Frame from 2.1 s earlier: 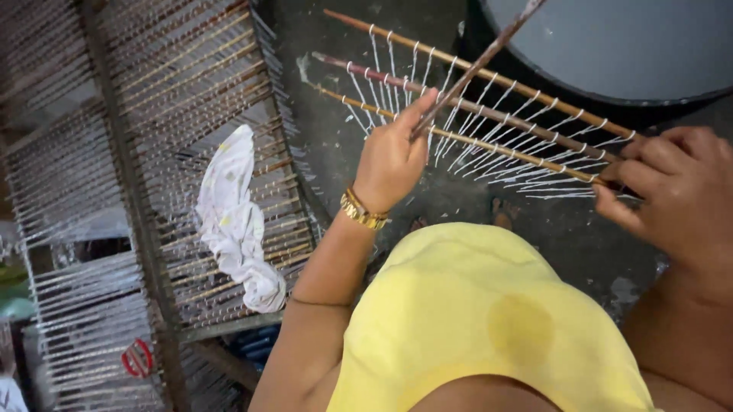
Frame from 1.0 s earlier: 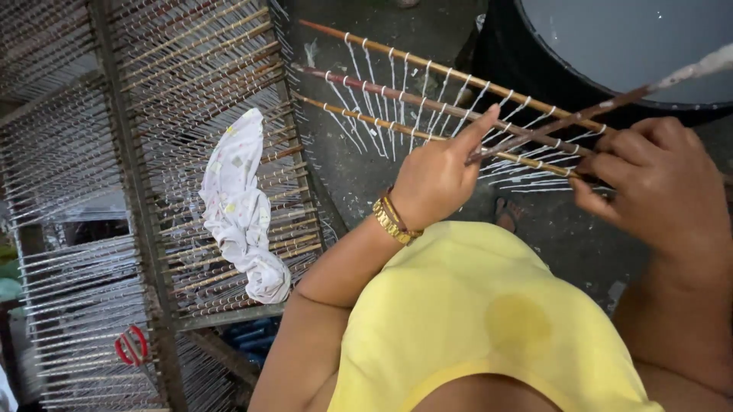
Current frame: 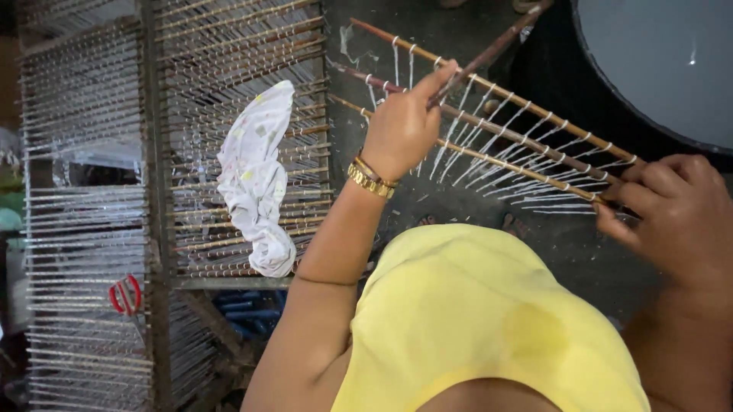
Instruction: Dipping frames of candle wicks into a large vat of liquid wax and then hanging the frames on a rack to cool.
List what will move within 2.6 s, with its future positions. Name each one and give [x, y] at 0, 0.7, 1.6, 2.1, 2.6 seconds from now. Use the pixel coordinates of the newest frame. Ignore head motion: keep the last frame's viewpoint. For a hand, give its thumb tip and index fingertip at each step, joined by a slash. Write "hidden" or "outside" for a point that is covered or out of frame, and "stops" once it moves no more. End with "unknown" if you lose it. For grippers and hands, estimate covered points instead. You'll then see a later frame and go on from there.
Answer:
bunch of three wooden rods with wicks: [481, 124] [504, 113] [654, 69] hidden hidden
wax-coated wooden stick: [487, 57] [449, 21] outside outside [422, 141]
left hand: [427, 104]/[445, 61] [408, 70]/[425, 29] [444, 26]/outside [430, 88]/[444, 68] [419, 189]/[419, 182]
right hand: [605, 204]/[613, 194] [622, 197]/[630, 189] outside unknown

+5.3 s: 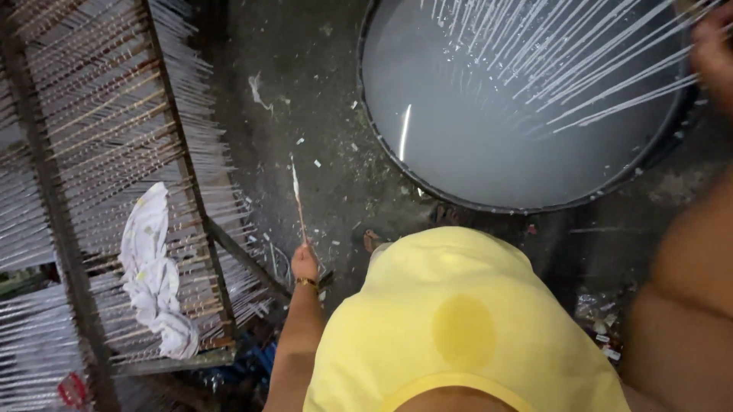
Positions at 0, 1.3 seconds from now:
bunch of three wooden rods with wicks: [561, 46] [531, 37]
wax-coated wooden stick: [299, 204] [367, 75]
left hand: [304, 240]/[309, 240] [345, 133]/[345, 113]
right hand: [682, 47]/[677, 37] [586, 95]/[592, 86]

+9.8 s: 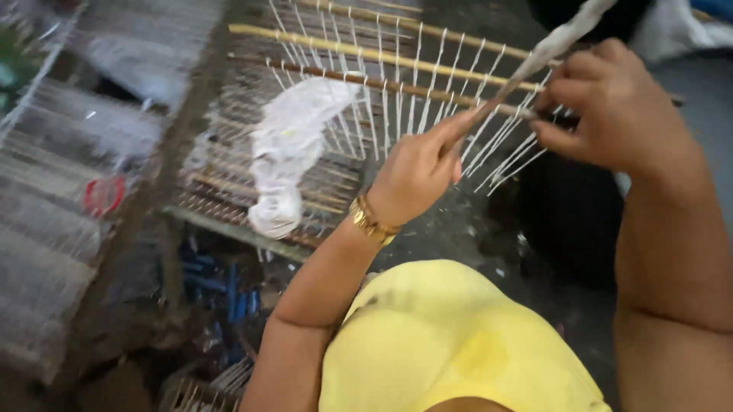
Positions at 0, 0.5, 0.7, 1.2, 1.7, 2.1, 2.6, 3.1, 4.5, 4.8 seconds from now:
bunch of three wooden rods with wicks, one pale yellow: [401, 66] [567, 135] [563, 160] [598, 202] [652, 214] [665, 220] [680, 183] [680, 177] [651, 226] [659, 236]
wax-coated wooden stick: [515, 80] outside outside [713, 290] outside outside outside outside [563, 44] [577, 49]
left hand: [453, 145]/[476, 107] [659, 204]/[698, 184] [717, 213]/[709, 220] [686, 246]/[688, 240] outside outside [706, 282]/outside [690, 243]/outside [587, 80]/[604, 78] [600, 83]/[615, 84]
right hand: [539, 121]/[542, 113] [675, 225]/[682, 219] [644, 250]/[660, 249] [638, 288]/[652, 284] [680, 323]/[695, 319] [703, 315]/[721, 320] [716, 311]/[729, 309] [714, 314]/outside [676, 370]/[690, 370] [672, 382]/[688, 376]

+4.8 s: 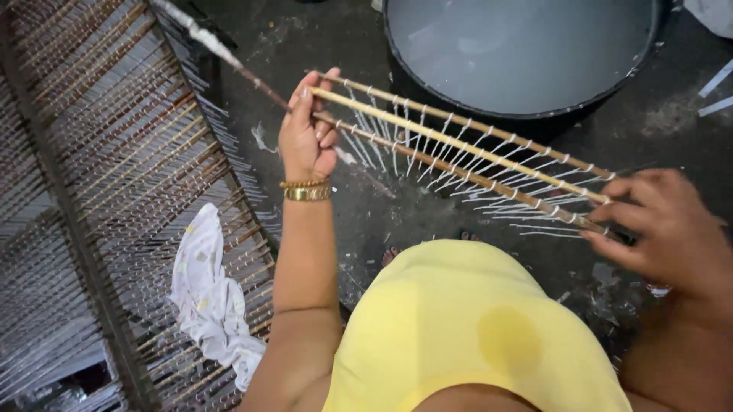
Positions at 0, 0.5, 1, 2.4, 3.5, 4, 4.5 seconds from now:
bunch of three wooden rods with wicks, one pale yellow: [464, 147] [502, 124] [518, 146] [538, 153] [529, 142] [531, 137] [541, 132]
wax-coated wooden stick: [261, 87] [257, 68] [478, 70] [449, 56] [457, 72] [500, 80] [436, 73]
left hand: [306, 88]/[318, 76] [307, 72]/[306, 53] [421, 80]/[423, 82] [423, 72]/[431, 54] [418, 113]/[441, 76] [436, 124]/[469, 88] [398, 126]/[417, 93]
right hand: [591, 233]/[596, 218] [638, 217]/[645, 197] [652, 225]/[657, 202] [654, 236]/[663, 221] [643, 247]/[654, 232] [641, 244]/[650, 228] [656, 245]/[666, 229]

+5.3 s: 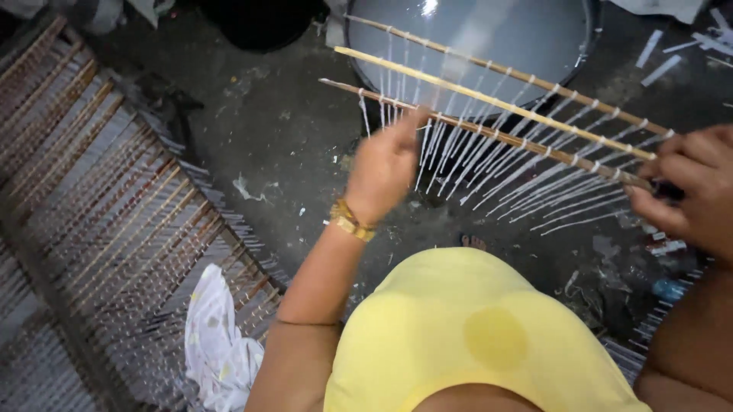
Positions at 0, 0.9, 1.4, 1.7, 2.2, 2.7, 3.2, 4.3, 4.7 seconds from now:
bunch of three wooden rods with wicks, one pale yellow: [504, 106] outside outside outside outside [471, 1] [460, 14] outside outside
wax-coated wooden stick: [452, 71] outside [325, 141] [331, 201] [355, 218] [359, 220] [360, 219] [346, 228] [342, 214]
left hand: [406, 141]/[431, 98] outside [353, 161]/[351, 150] [356, 223]/[353, 218] [376, 240]/[375, 235] [380, 242]/[380, 235] [385, 242]/[384, 235] [372, 251]/[372, 246] [359, 229]/[355, 228]
right hand: [629, 183]/[644, 174] outside outside outside [547, 21]/[548, 8] [538, 35]/[538, 25] [533, 47]/[534, 39] [558, 5]/outside outside

